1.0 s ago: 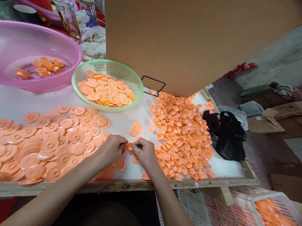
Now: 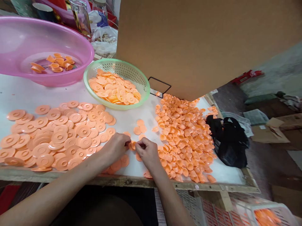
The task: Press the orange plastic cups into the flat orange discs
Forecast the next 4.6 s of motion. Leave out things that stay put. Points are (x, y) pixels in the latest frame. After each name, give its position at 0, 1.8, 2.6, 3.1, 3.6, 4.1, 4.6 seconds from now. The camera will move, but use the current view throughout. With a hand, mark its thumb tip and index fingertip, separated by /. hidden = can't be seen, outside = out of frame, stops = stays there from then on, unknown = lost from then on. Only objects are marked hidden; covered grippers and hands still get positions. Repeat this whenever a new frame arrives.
orange plastic cup: hidden (158, 132) (138, 145) (126, 137) hidden hidden hidden
flat orange disc: (139, 156) (139, 156) (139, 148) (131, 138) hidden hidden hidden
orange plastic cup: hidden hidden hidden hidden (130, 157) (139, 154) (135, 154)
flat orange disc: hidden (125, 161) (125, 161) (125, 161) (125, 161) (132, 156) (132, 157)
right hand: (137, 144)/(137, 148) (157, 129)/(156, 129) (141, 146)/(141, 147) (157, 132)/(158, 135) (134, 155)/(133, 156) (140, 153)/(141, 154) (137, 154)/(137, 156)

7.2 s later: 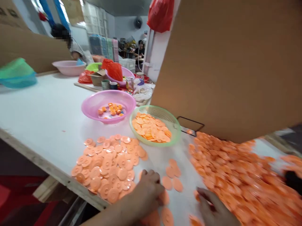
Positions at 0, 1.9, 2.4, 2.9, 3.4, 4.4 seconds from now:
orange plastic cup: hidden outside (169, 214) (169, 205) (169, 205) (168, 207)
flat orange disc: hidden (165, 215) (166, 215) (167, 207) stops
right hand: (197, 192)/(194, 188) (186, 224)/(178, 221) (175, 216)/(171, 219) (175, 207)/(173, 211) (173, 206)/(173, 210) (169, 210)/(168, 202)

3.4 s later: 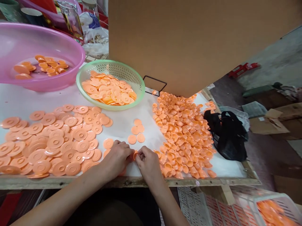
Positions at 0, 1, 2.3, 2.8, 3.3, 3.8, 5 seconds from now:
orange plastic cup: (135, 155) (134, 157) (130, 161) hidden hidden hidden hidden
orange plastic cup: hidden hidden hidden (155, 153) (154, 148) (141, 149) (130, 144)
flat orange disc: (109, 144) (109, 144) (109, 144) (109, 144) (121, 138) stops
flat orange disc: hidden hidden hidden hidden hidden (122, 148) (128, 147)
left hand: (133, 156)/(132, 159) (128, 159)/(131, 164) (124, 161)/(127, 155) (13, 67)/outside (114, 139)/(118, 138) (122, 149)/(126, 149) (128, 143)/(126, 148)
right hand: (139, 155)/(138, 158) (135, 159)/(134, 154) (131, 161)/(130, 156) (162, 152)/(159, 147) (150, 147)/(149, 146) (146, 148)/(143, 147) (134, 145)/(133, 148)

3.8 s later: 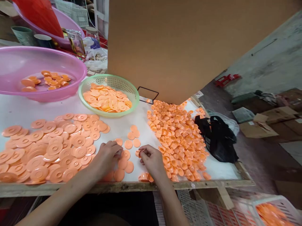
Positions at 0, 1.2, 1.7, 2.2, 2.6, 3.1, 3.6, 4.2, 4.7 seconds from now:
orange plastic cup: (138, 153) (127, 149) (113, 133) hidden hidden hidden hidden hidden hidden
flat orange disc: (120, 153) (126, 151) (113, 134) hidden hidden hidden hidden hidden hidden
left hand: (120, 154)/(124, 154) (125, 148)/(124, 152) (111, 139)/(113, 143) unknown
right hand: (143, 152)/(140, 151) (131, 150)/(130, 152) (141, 155)/(138, 153) (148, 165)/(144, 167) (137, 164)/(135, 164) (137, 130)/(136, 127) (142, 141)/(138, 138) (141, 147)/(137, 143) (134, 151)/(131, 147)

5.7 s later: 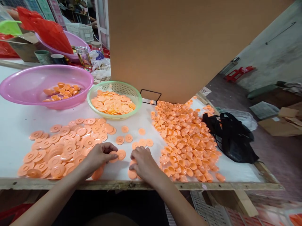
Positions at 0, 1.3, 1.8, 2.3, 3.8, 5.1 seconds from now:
orange plastic cup: hidden hidden hidden (157, 152) (149, 144) (143, 155)
flat orange disc: (149, 143) (149, 143) (149, 143) (149, 147) (149, 146) (142, 156)
left hand: (120, 155)/(117, 152) (130, 170)/(131, 173) (126, 172)/(125, 180) (143, 148)/(148, 147) (149, 144)/(152, 147) (144, 157)/(146, 150)
right hand: (131, 165)/(132, 160) (144, 172)/(142, 169) (147, 167)/(144, 170) (157, 155)/(155, 156) (153, 147)/(151, 149) (142, 153)/(141, 150)

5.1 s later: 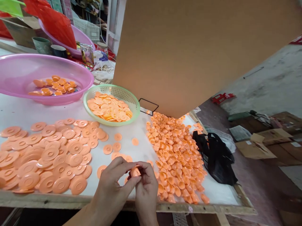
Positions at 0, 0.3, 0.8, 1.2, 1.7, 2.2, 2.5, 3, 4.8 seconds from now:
orange plastic cup: (135, 171) (134, 175) (40, 89) hidden hidden hidden hidden hidden hidden
flat orange disc: (134, 172) (133, 176) (40, 88) hidden hidden hidden hidden hidden hidden
orange plastic cup: hidden hidden hidden (162, 143) (142, 143) (139, 140) (138, 142) (140, 146) hidden
left hand: (137, 173)/(140, 165) (133, 173)/(137, 170) (42, 90)/(38, 87) unknown
right hand: (135, 169)/(134, 165) (134, 170)/(132, 170) (146, 145)/(148, 141) (161, 142)/(158, 140) (143, 143)/(142, 144) (139, 143)/(139, 142) (138, 144)/(136, 142) (138, 151)/(140, 143) (153, 167)/(151, 160)

